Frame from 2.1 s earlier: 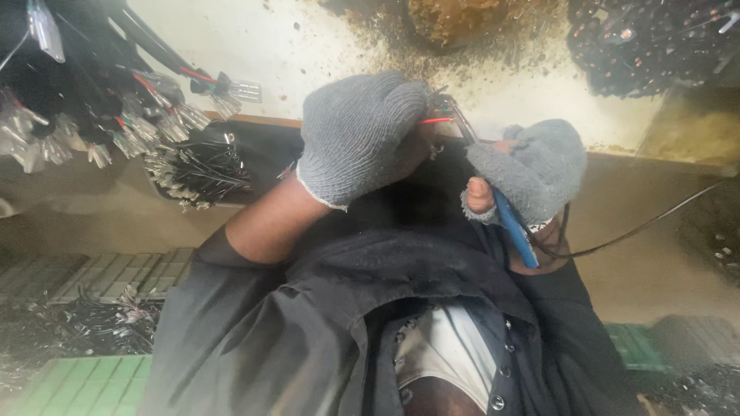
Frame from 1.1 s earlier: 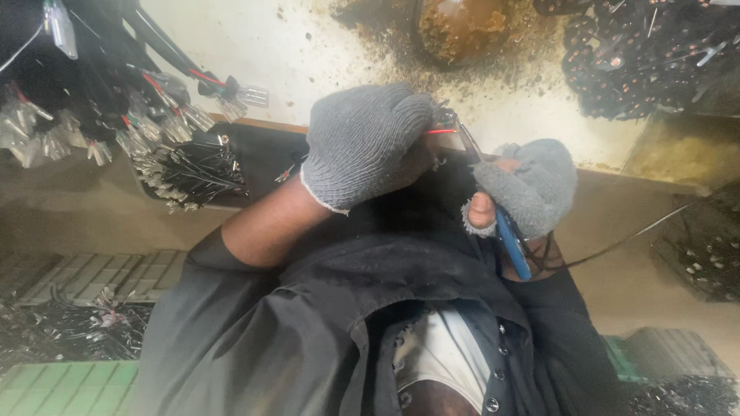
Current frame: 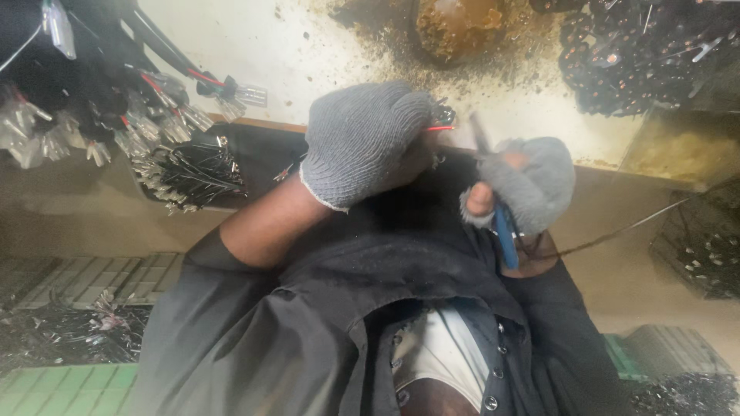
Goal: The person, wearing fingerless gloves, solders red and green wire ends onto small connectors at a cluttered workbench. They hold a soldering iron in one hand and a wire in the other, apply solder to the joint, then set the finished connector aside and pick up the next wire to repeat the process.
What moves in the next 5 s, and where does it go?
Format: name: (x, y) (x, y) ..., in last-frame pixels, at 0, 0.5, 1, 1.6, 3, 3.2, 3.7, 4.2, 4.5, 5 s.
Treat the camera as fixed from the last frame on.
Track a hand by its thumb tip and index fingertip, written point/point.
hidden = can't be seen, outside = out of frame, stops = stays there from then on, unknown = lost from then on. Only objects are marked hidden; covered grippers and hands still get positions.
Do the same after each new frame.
blue-handled soldering iron: (496, 196) (545, 130) (521, 124) (522, 144) (539, 148) (536, 152) (502, 152) (478, 143) (476, 144) (482, 173)
black cable with red and green wires: (430, 128) (428, 123) (431, 126) (436, 135) (371, 33) (372, 110) (417, 190) (412, 114) stops
small round black connector: (444, 116) (445, 113) (443, 112) (452, 118) hidden (412, 41) (417, 79) (422, 107) stops
left hand: (427, 131)/(418, 125) (426, 121)/(428, 116) (438, 133)/(418, 125) (429, 147)/(421, 132) (405, 40)/(384, 41) (399, 123)/(374, 117) (418, 206)/(416, 185) (406, 127)/(399, 121) (408, 126)/(408, 122) (400, 120)/(399, 120)
right hand: (461, 178)/(482, 148) (477, 121)/(489, 101) (440, 125)/(448, 122) (444, 135)/(454, 138) (466, 117)/(473, 115) (459, 134)/(477, 115) (436, 139)/(445, 118) (428, 118)/(438, 104) (426, 124)/(441, 113) (430, 179)/(457, 150)

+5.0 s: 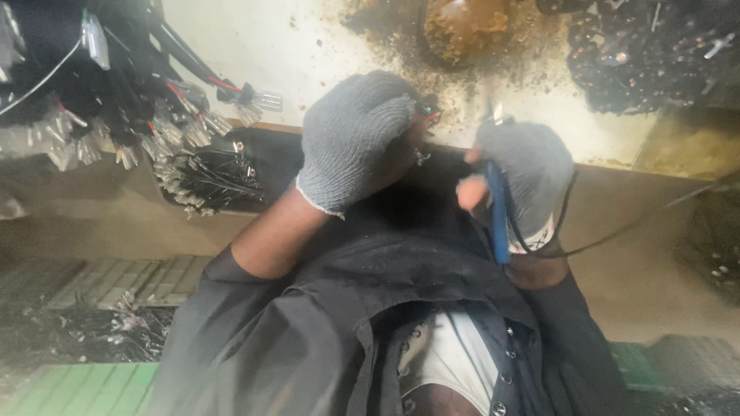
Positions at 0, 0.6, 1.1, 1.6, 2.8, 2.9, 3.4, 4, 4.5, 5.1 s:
blue-handled soldering iron: (494, 173) (474, 204) (472, 198) (484, 200) (477, 199) (477, 199) (488, 206) (494, 212) (486, 205) (532, 147)
left hand: (412, 123)/(411, 122) (426, 123)/(415, 123) (423, 124)/(416, 115) (427, 124)/(415, 119) (428, 124)/(417, 115) (431, 122)/(418, 115) (431, 123)/(423, 111) (426, 123)/(418, 112) (422, 117)/(416, 115) (425, 112)/(416, 108)
right hand: (441, 179)/(468, 151) (461, 182)/(465, 175) (463, 171)/(467, 174) (461, 183)/(466, 170) (459, 180)/(465, 164) (461, 183)/(465, 166) (466, 197)/(472, 179) (468, 195)/(475, 175) (465, 199)/(472, 177) (483, 138)/(469, 104)

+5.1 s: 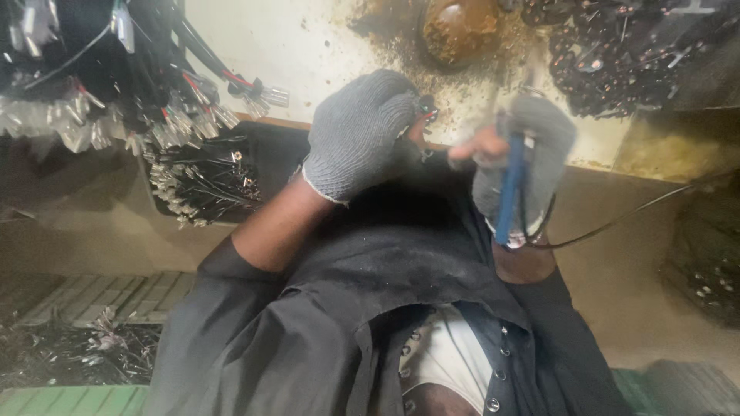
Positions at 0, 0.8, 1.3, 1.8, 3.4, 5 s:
blue-handled soldering iron: (518, 141) (472, 149) (615, 82) (585, 124) (491, 122) (486, 122)
black cable with red and green wires: (421, 116) (379, 137) hidden hidden hidden hidden
left hand: (420, 119)/(412, 114) (346, 160)/(342, 145) unknown
right hand: (475, 132)/(461, 104) (442, 130)/(440, 113) (556, 60)/(602, 37) (499, 97)/(554, 72) (443, 120)/(480, 93) (448, 118)/(471, 107)

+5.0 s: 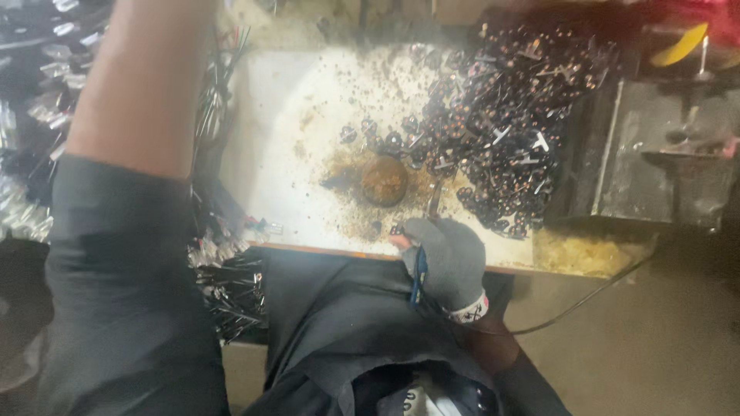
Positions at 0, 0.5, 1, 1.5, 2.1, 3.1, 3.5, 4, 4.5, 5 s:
blue-handled soldering iron: (423, 243) (425, 245) (430, 236) (436, 237) (435, 236) (431, 237) (464, 263) (456, 270) (454, 271) (443, 259)
black cable with red and green wires: hidden hidden hidden hidden hidden hidden (387, 279) (379, 286) (388, 297) (370, 285)
right hand: (395, 241)/(409, 233) (394, 237)/(411, 235) (395, 235)/(413, 219) (397, 239)/(414, 225) (393, 235)/(415, 216) (388, 234)/(408, 225) (403, 265)/(412, 257) (398, 279)/(409, 273) stops

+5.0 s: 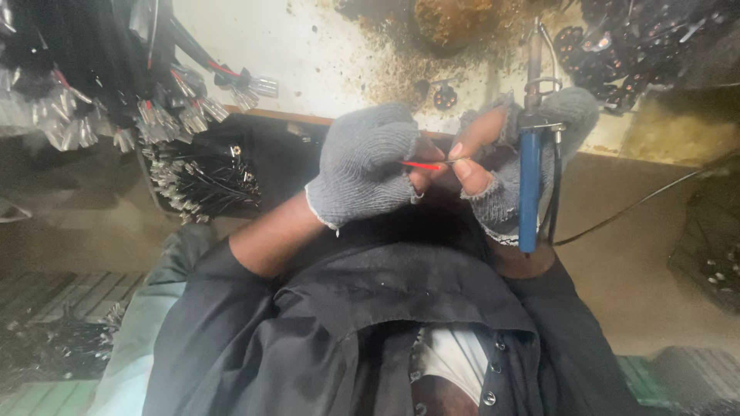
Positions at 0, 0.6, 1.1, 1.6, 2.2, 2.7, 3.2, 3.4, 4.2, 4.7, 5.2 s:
blue-handled soldering iron: (532, 133) (549, 113) (508, 123) (493, 137) (492, 184) (468, 189) (483, 190) (468, 194) (522, 129) (504, 106) (524, 139)
black cable with red and green wires: (416, 165) (379, 46) (386, 33) (391, 113) (413, 112) (420, 111) (422, 107) (423, 109) (425, 107) (424, 109) (427, 120)
small round black connector: (445, 98) (445, 98) (443, 98) (432, 102) (437, 106) (433, 104) (433, 102) (430, 101) (431, 100) hidden hidden
left hand: (437, 170)/(432, 158) (414, 69)/(398, 63) (422, 42)/(402, 23) (413, 114)/(397, 107) (408, 117)/(409, 103) (411, 123)/(409, 104) (414, 109)/(406, 101) (412, 113)/(410, 100) (418, 107)/(408, 102) (431, 124)/(412, 107) (421, 135)/(419, 123)
right hand: (460, 165)/(468, 155) (474, 109)/(505, 104) (449, 105)/(465, 97) (434, 136)/(455, 100) (465, 177)/(477, 155) (464, 168)/(464, 170) (456, 171)/(462, 159) (458, 175)/(462, 181) (485, 145)/(491, 116) (425, 108)/(432, 105) (442, 135)/(448, 134)

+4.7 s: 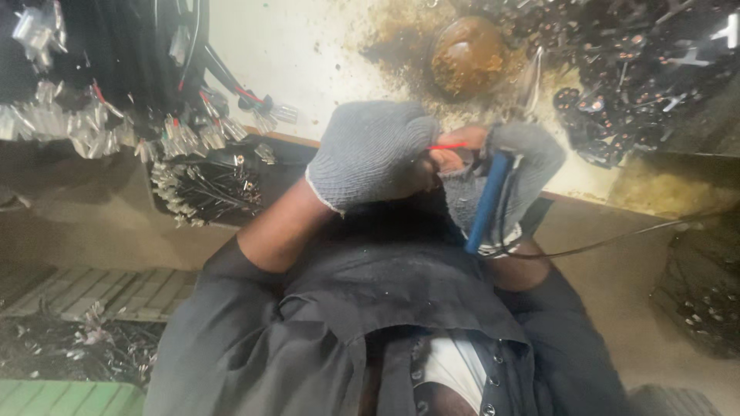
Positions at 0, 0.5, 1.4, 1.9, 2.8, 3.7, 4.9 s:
blue-handled soldering iron: (506, 153) (523, 184) (526, 193) (537, 180) (516, 203) (488, 177) (487, 173)
black cable with red and green wires: (432, 147) (435, 157) (432, 199) (395, 91) (409, 199) (402, 159) (420, 148)
small round black connector: hidden hidden (445, 139) (450, 152) (459, 174) (434, 143) (437, 144)
left hand: (438, 161)/(421, 145) (428, 171)/(427, 160) (430, 204)/(426, 194) (422, 104)/(408, 106) (430, 220)/(413, 211) (420, 171)/(404, 166) (428, 150)/(421, 144)
right hand: (433, 147)/(440, 144) (447, 173)/(452, 172) (442, 199)/(452, 195) (478, 156)/(492, 154) (442, 167)/(458, 153) (433, 157)/(450, 138) (437, 164)/(454, 129)

